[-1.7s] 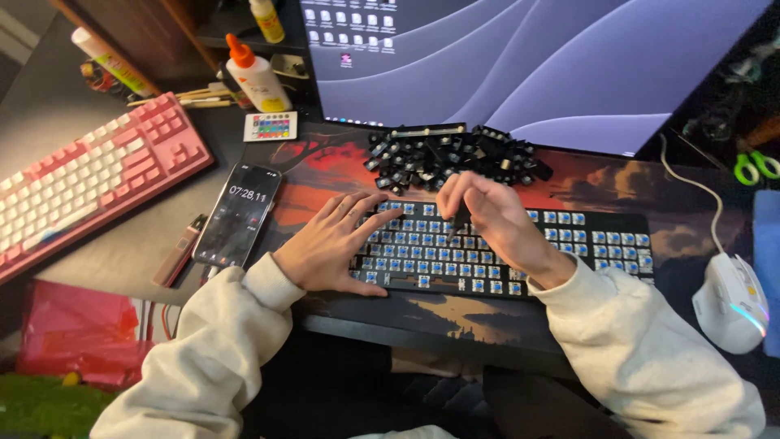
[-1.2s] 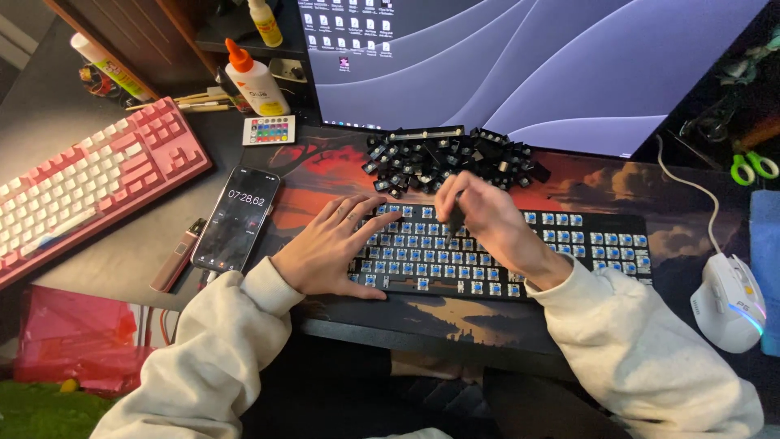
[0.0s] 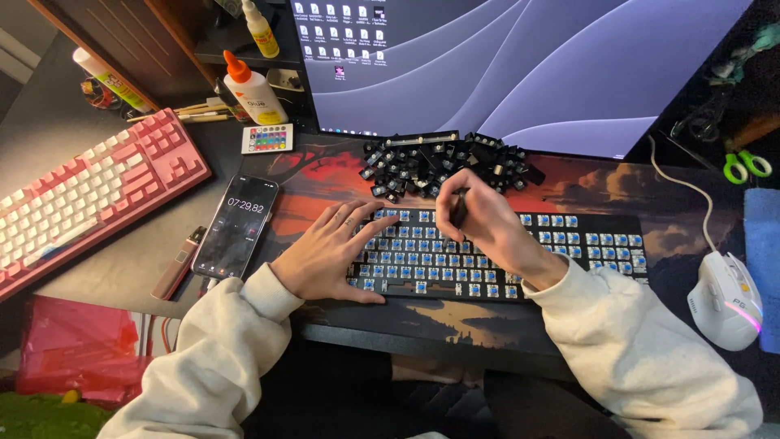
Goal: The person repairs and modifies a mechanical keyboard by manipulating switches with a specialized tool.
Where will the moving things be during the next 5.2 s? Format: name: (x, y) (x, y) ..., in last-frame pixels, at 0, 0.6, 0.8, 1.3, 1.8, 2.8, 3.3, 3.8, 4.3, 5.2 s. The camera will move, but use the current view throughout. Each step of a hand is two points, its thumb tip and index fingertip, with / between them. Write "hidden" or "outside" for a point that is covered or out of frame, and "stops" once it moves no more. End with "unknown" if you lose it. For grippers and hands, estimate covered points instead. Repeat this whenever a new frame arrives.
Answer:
right hand: (473, 191)/(450, 208) (479, 183)/(450, 215) (462, 200)/(447, 215) (467, 199)/(451, 213) (469, 200)/(452, 209) (465, 202)/(454, 212) (461, 209)/(453, 213) (459, 213)/(448, 218) (462, 209)/(452, 217) (476, 198)/(454, 222)

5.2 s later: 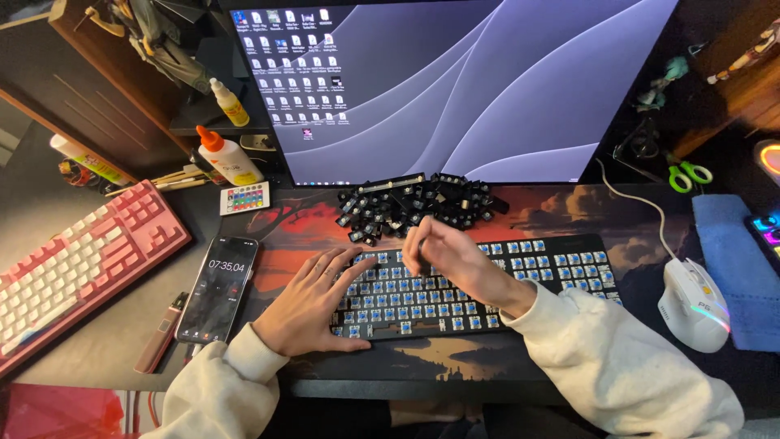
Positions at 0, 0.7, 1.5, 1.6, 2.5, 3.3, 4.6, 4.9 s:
black screwdriver: (424, 260) (429, 257) (423, 259) (424, 257) (435, 246) (429, 259) (425, 261) (431, 255)
right hand: (432, 236)/(419, 258) (437, 238)/(421, 261) (428, 252)/(417, 261) (434, 240)/(418, 265) (445, 227)/(431, 257) (432, 254)/(425, 266) (435, 247)/(420, 269) (445, 239)/(424, 264)

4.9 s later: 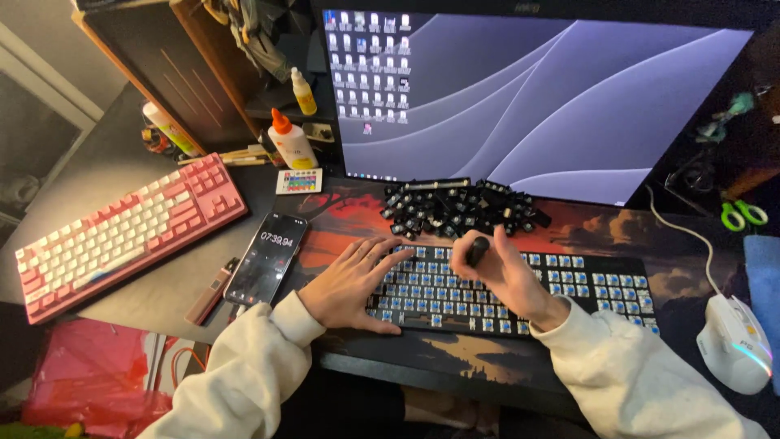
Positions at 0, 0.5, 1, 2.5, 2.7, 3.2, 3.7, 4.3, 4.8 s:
black screwdriver: (475, 252) (489, 255) (492, 258) (493, 257) (480, 263) (484, 261) (489, 258) stops
right hand: (493, 238)/(465, 261) (515, 236)/(476, 264) (519, 242)/(479, 268) (518, 244)/(476, 265) (506, 253)/(479, 262) (511, 245)/(479, 265) (516, 243)/(481, 265) (512, 245)/(482, 265) (519, 241)/(482, 271)

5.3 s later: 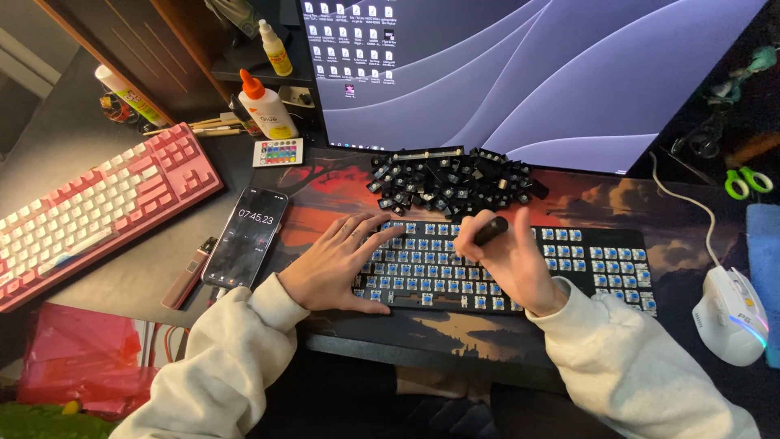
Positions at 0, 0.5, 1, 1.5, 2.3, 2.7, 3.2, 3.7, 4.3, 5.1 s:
black screwdriver: (487, 232) (486, 233) (495, 233) (564, 263) (570, 252) (607, 267) (570, 269) (557, 280) (553, 279) (543, 280)
left hand: (389, 314)/(399, 225) (388, 313)/(398, 225) (388, 313)/(399, 225) (389, 311)/(400, 223) (396, 299)/(406, 212) (395, 295)/(405, 208) (397, 295)/(406, 208) (391, 302)/(400, 215) (388, 310)/(399, 222) (388, 313)/(399, 224)
right hand: (520, 215)/(473, 241) (515, 220)/(472, 238) (513, 233)/(480, 240) (589, 269)/(542, 267) (599, 244)/(555, 258) (645, 265)/(588, 279) (595, 268)/(553, 287) (598, 263)/(554, 281) (593, 264)/(541, 292) (566, 273)/(555, 264)

